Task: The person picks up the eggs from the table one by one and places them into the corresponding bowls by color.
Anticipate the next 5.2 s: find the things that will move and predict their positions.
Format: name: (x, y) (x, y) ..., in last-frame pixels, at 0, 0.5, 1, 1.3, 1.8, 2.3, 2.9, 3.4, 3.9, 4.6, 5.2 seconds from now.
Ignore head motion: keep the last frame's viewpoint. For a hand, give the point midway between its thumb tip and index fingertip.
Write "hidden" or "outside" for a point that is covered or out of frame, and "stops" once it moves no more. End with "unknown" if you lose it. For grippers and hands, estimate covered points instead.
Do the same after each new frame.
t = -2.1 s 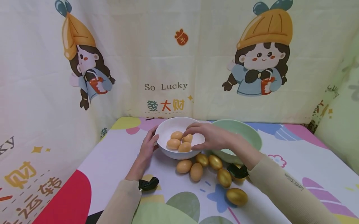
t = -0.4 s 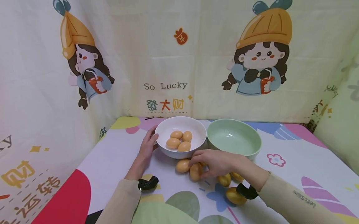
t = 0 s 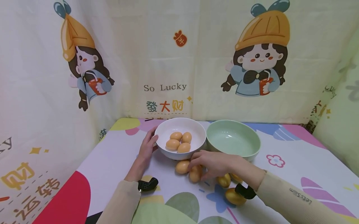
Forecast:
brown egg: (195, 174) (197, 175) (194, 173) (194, 164) (192, 147) (186, 142) (181, 142) (177, 140) (177, 142) (176, 146) (176, 147)
right hand: (195, 179) (196, 179) (193, 177) (192, 169) (190, 150) (185, 144) (178, 145) (174, 142) (175, 145) (173, 149) (174, 144)

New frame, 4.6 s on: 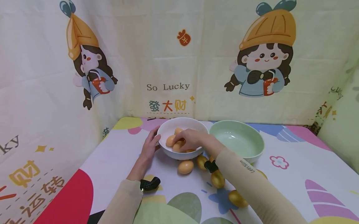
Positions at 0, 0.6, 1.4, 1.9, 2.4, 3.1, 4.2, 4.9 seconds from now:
brown egg: (186, 167) (186, 167) (186, 167) (186, 167) (186, 167) (189, 172) (190, 176) (190, 177)
right hand: (176, 148) (177, 144) (181, 147) (181, 164) (185, 173) (187, 177) (188, 181) (187, 183)

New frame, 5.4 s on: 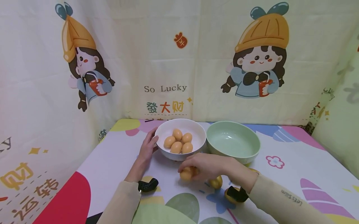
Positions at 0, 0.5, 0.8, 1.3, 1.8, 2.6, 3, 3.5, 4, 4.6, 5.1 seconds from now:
brown egg: (188, 174) (187, 164) (188, 155) (184, 144) (179, 144) (174, 146) (173, 146) (172, 147) (177, 144) (179, 143) (179, 143)
right hand: (185, 179) (185, 169) (186, 160) (182, 147) (178, 146) (171, 150) (171, 149) (168, 152) (169, 150) (183, 139) (215, 134)

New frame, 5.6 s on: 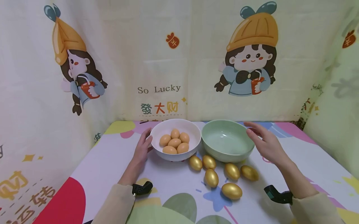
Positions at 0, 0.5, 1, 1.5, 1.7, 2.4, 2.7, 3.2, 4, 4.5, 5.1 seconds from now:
golden egg: (211, 178) (211, 178) (211, 178) (211, 178) (211, 178) (211, 178) (211, 178) (211, 178) (206, 183) (205, 186) (206, 175)
left hand: (150, 132) (144, 130) (146, 139) (171, 156) (185, 161) (209, 171) (213, 176) (217, 180) (210, 188) (208, 190) (210, 178)
right hand: (246, 128) (255, 130) (252, 133) unknown

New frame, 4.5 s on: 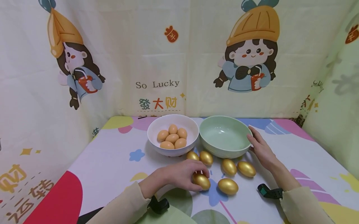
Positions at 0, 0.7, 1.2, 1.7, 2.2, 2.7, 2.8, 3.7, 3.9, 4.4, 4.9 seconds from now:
golden egg: (201, 182) (203, 171) (207, 152) (212, 139) (215, 135) (219, 137) (220, 137) (222, 141) stops
left hand: (205, 186) (207, 175) (211, 156) (215, 140) (217, 136) (222, 138) (223, 138) (225, 142) (224, 143) (225, 143) (225, 138)

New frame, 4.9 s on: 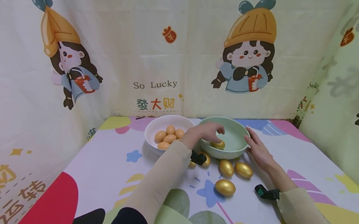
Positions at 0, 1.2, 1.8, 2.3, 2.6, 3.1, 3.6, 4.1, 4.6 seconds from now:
golden egg: (225, 187) (225, 187) (225, 187) (225, 187) (225, 187) (227, 188) (227, 189) (224, 180) (224, 166)
left hand: (223, 139) (228, 148) (229, 168) (230, 181) (230, 186) (230, 193) (231, 193) (228, 185) (227, 169)

